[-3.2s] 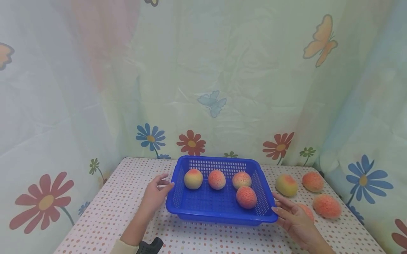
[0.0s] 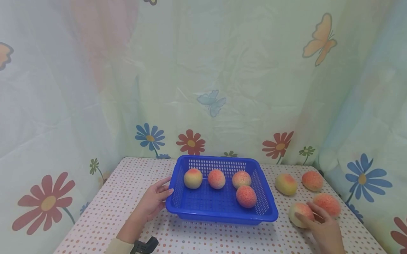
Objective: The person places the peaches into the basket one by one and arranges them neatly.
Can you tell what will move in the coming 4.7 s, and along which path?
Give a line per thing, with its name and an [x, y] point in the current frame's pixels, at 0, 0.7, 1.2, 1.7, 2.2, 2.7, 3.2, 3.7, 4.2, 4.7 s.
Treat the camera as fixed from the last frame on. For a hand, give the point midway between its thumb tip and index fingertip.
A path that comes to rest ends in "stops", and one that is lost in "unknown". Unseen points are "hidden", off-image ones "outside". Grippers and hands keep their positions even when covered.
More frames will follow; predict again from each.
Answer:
pale green and pink peach: [301, 215] [301, 215] [301, 215] [297, 216] [294, 216] [293, 214] [293, 213] [295, 211] [297, 210] [297, 207]
right hand: [312, 205] [309, 206] [309, 207] [304, 207] [301, 208] [300, 206] [300, 205] [302, 204] [304, 202] [304, 201]

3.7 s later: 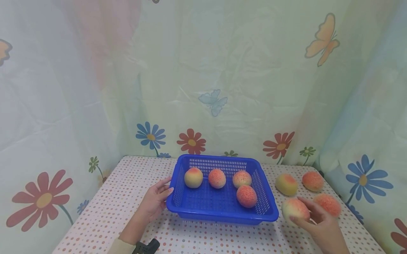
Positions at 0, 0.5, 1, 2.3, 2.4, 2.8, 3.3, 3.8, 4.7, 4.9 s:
pale green and pink peach: [296, 211] [297, 210] [298, 207] [275, 202] [273, 202] [264, 200] [255, 197] [246, 192] [234, 189] [232, 188]
right hand: [303, 204] [305, 203] [305, 201] [283, 195] [281, 194] [272, 193] [263, 191] [254, 186] [242, 184] [238, 184]

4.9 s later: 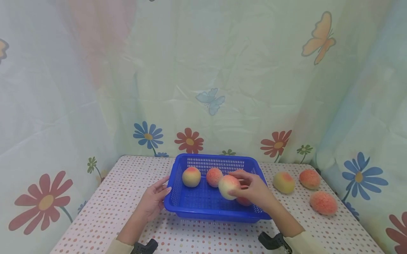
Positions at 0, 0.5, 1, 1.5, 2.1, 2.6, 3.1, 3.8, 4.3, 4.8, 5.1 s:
pale green and pink peach: [230, 187] [225, 188] [221, 189] [218, 190] [218, 192] stops
right hand: [236, 183] [232, 183] [227, 184] [224, 185] [224, 187] [223, 189] [224, 190] [223, 191] [224, 191] [226, 190] [228, 189]

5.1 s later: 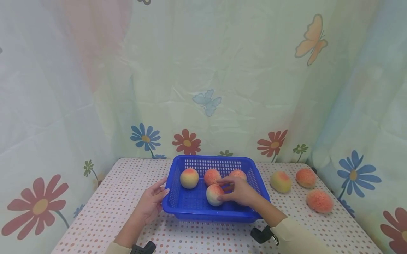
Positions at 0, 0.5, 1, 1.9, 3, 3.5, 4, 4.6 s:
right hand: [226, 190] [230, 190] [238, 188] [268, 184] [310, 189] [323, 191] [336, 191] [337, 192]

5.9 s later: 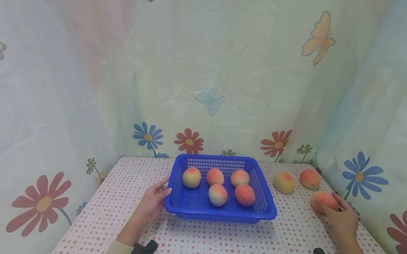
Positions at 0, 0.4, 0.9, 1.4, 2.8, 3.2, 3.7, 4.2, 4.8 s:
large pink-orange peach: [324, 202] [324, 203] [322, 205] [319, 206] [301, 200] [295, 198] [287, 196] [277, 194] [265, 194]
right hand: [336, 198] [336, 198] [333, 200] [331, 199] [311, 191] [305, 190] [296, 190] [285, 187] [274, 187]

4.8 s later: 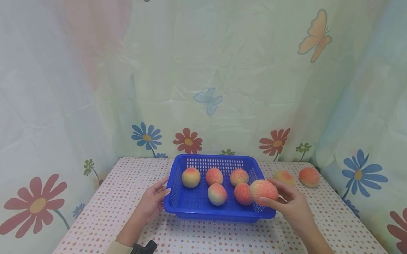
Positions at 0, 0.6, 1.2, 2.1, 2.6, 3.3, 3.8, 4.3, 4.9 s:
large pink-orange peach: [264, 193] [253, 193] [243, 192] [228, 190] [218, 188] [206, 187] [198, 188] [194, 189] [189, 189]
right hand: [273, 186] [262, 187] [252, 187] [236, 185] [226, 182] [213, 182] [206, 183] [200, 184] [196, 184]

